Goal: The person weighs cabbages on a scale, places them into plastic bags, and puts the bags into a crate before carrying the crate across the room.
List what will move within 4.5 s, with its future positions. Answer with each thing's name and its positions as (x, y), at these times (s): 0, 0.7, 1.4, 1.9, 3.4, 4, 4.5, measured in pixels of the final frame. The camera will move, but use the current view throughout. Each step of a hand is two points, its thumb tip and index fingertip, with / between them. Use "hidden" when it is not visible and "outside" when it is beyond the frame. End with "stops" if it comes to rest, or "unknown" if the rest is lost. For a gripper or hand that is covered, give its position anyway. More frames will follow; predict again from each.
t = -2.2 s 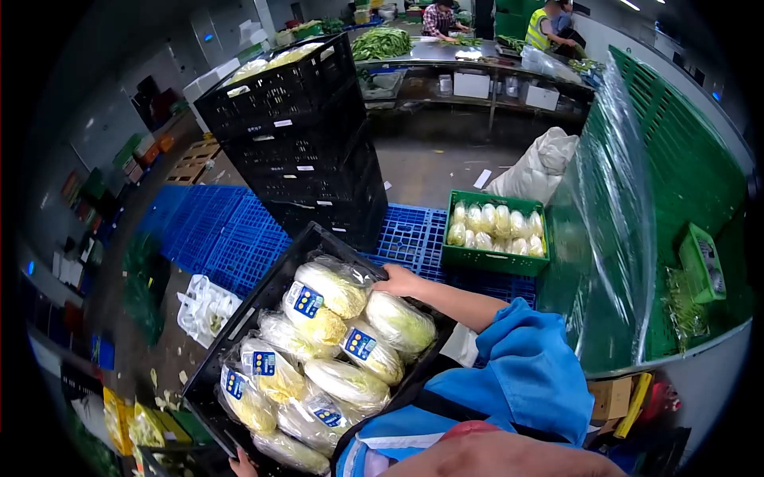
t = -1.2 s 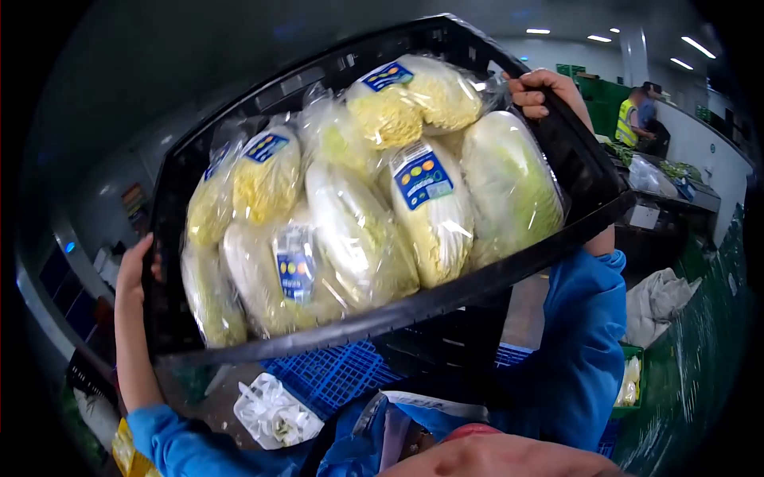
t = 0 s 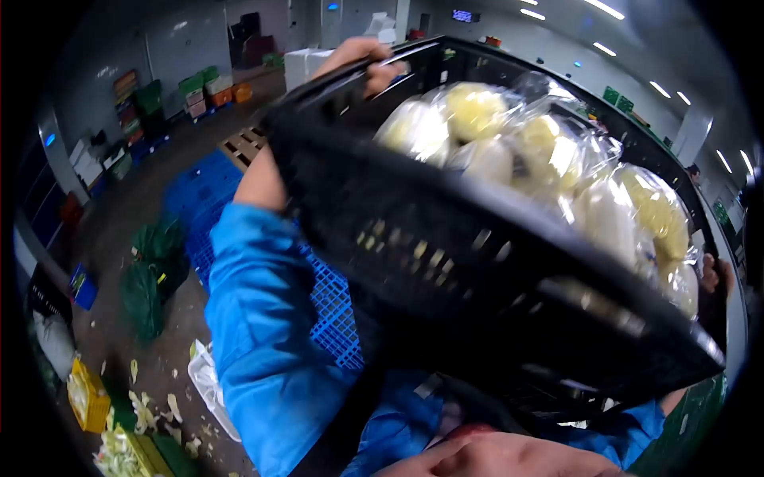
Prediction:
black crate of bagged cabbages: (507, 227) (489, 262) (578, 304) (692, 381) (652, 422) stops
left hand: (372, 57)/(391, 62) (417, 102)/(430, 98) (292, 81)/(316, 66) (651, 392)/(681, 363) outside unknown
right hand: (711, 266)/(708, 259) (694, 284)/(686, 278) (714, 370)/(685, 365) (686, 403)/(688, 379) outside outside outside

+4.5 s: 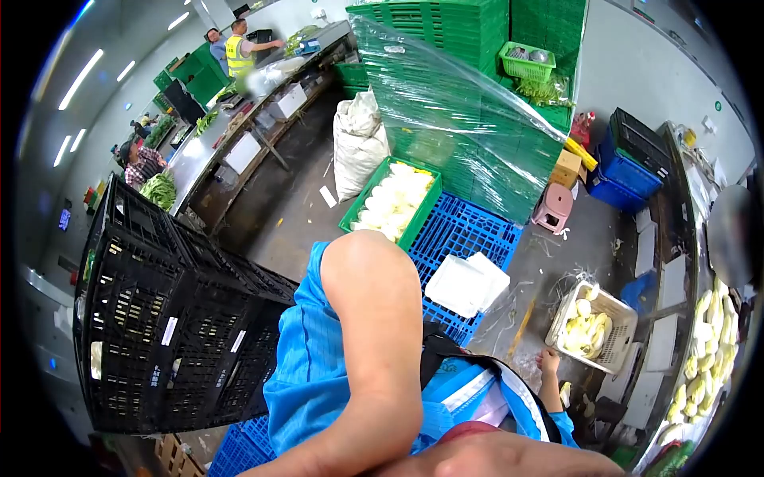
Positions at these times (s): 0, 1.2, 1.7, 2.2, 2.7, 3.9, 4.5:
right hand: (544, 349)/(541, 350) (570, 341)/(568, 343) (609, 327)/(607, 328) (635, 267)/(632, 269) (650, 179)/(649, 181) (665, 113)/(662, 108) (678, 128)/(678, 125)

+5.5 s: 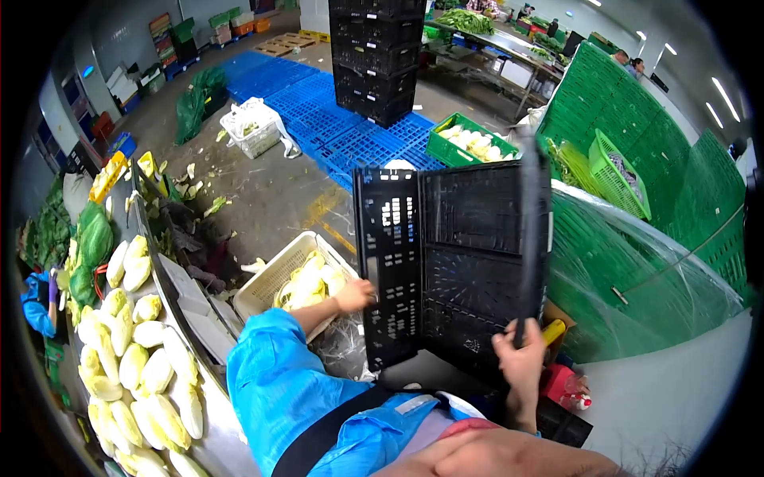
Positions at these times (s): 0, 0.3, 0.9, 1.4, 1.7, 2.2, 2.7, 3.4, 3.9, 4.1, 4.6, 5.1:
empty black folding crate: (451, 268) (439, 267) (455, 325) (452, 326) (461, 323) (441, 333) (451, 325) (456, 318) (453, 322) (436, 341) stops
left hand: (366, 303)/(375, 299) (420, 256)/(435, 266) (449, 309)/(452, 317) (424, 305)/(431, 305) (421, 302)/(425, 302) (389, 311)/(393, 318) (398, 301)/(401, 307) (401, 298)/(404, 304) (398, 302)/(400, 309) (375, 323)/(378, 329) (392, 320)/(398, 326) (381, 324)/(388, 331)
right hand: (496, 337)/(508, 335) (481, 366)/(493, 361) (477, 384)/(483, 383) (494, 364)/(481, 355) (503, 367)/(494, 355) (481, 379)/(467, 378) (489, 372)/(475, 378) (496, 363)/(481, 369) (497, 363)/(480, 371) (476, 388)/(460, 390) (453, 395)/(463, 396) (475, 386)/(461, 388)

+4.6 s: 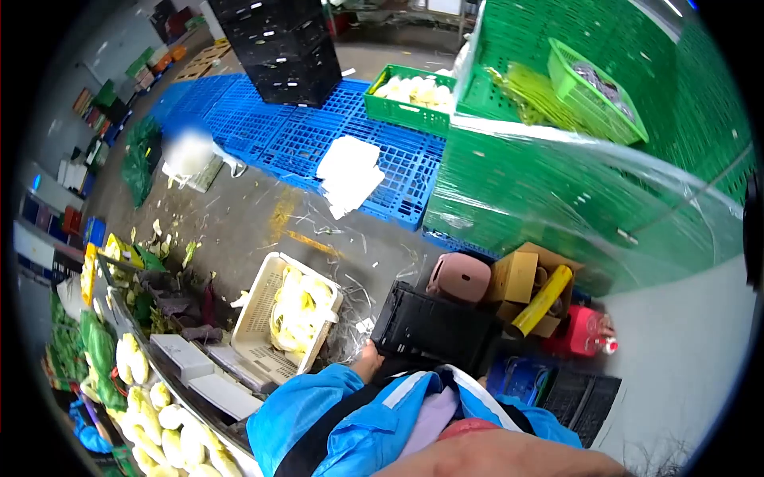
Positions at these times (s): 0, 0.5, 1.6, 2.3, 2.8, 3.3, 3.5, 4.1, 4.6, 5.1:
empty black folding crate: (436, 330) (429, 335) (419, 332) (377, 333) (507, 361) (609, 458) outside outside stops
left hand: (368, 336)/(378, 338) (360, 340)/(372, 343) (331, 338)/(332, 339) (314, 386)/(313, 386) (330, 323)/(323, 320) (596, 328)/(590, 319) (629, 376)/(631, 365) outside outside outside
right hand: (464, 381)/(476, 377) (481, 373)/(468, 376) (430, 360)/(432, 350) (393, 304)/(404, 281) (568, 456)/(580, 440) outside outside outside outside outside/(199, 460)

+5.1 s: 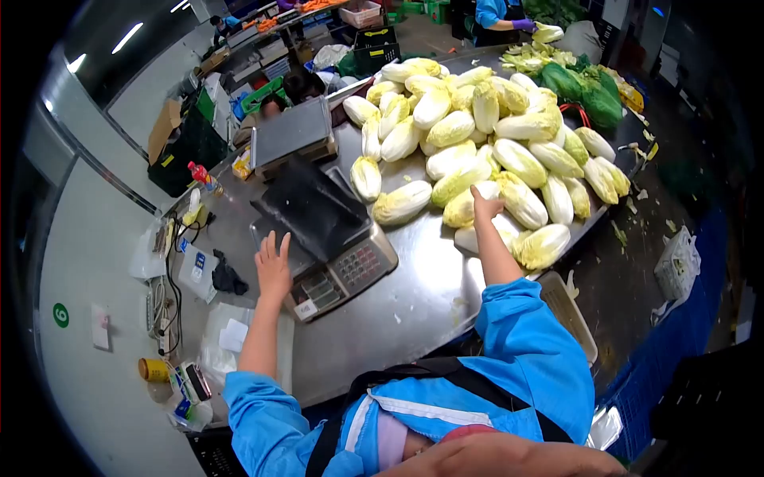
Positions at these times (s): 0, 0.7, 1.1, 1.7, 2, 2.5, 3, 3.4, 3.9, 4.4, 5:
pale napa cabbage: (469, 204) (318, 201) (311, 226) (311, 226) (311, 226) (311, 226) hidden hidden hidden hidden hidden
black plastic sheet: (310, 207) (326, 217) (311, 221) (311, 221) (311, 221) (310, 238) (374, 335) (355, 350) (359, 362) (355, 365) (322, 376)
clear plastic bag: hidden hidden hidden hidden hidden hidden (247, 350) (244, 359) (257, 362) (258, 360) (250, 366)
left hand: (285, 266)/(282, 236) (322, 257)/(328, 251) (350, 332)/(349, 326) (378, 395)/(382, 390) (360, 357)/(363, 349) (313, 269)/(322, 265) (281, 347)/(280, 347) (276, 353)/(270, 352) (272, 356)/(270, 358) (255, 357)/(255, 357) (262, 386)/(256, 380)
right hand: (470, 189)/(503, 199) (326, 214)/(297, 195) (324, 275)/(317, 260) (339, 379)/(347, 380) (339, 299)/(344, 289) (286, 220)/(297, 210) (398, 356)/(392, 315) (368, 370)/(365, 336) (361, 382)/(364, 352) (355, 385)/(358, 355) (319, 370)/(333, 347)

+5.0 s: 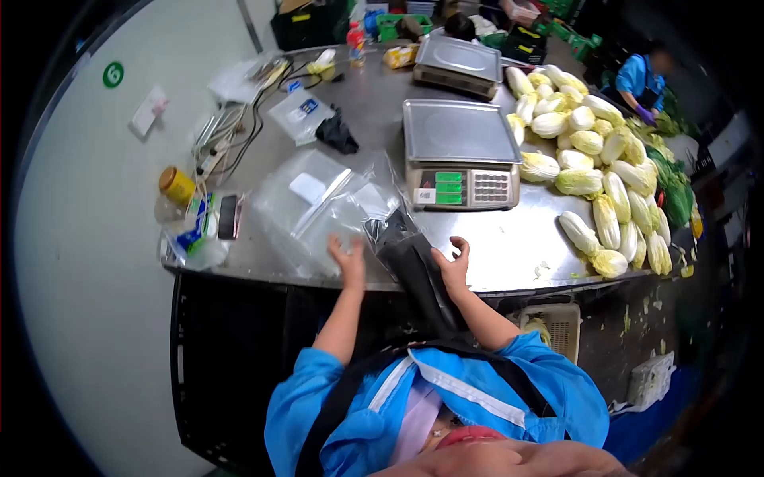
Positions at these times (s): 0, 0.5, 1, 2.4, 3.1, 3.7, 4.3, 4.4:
pale napa cabbage: hidden (397, 256) (413, 190) (410, 254) (430, 271) stops
black plastic sheet: (412, 265) (401, 263) (399, 213) (481, 136) stops
clear plastic bag: (370, 209) (389, 204) (412, 189) (412, 272) (432, 297) (429, 311) (420, 281) (416, 275)
left hand: (359, 238)/(346, 232) (372, 238)/(367, 244) (359, 210)/(373, 218) (411, 324)/(413, 322) (439, 340)/(444, 346) (396, 354)/(397, 358) (388, 298)/(383, 304) (384, 289)/(379, 299)
right hand: (432, 252)/(454, 237) (422, 234)/(423, 246) (451, 178)/(446, 164) (425, 347)/(421, 338) (444, 366)/(441, 363) (519, 337)/(517, 316) (458, 279)/(462, 283) (456, 267)/(461, 279)

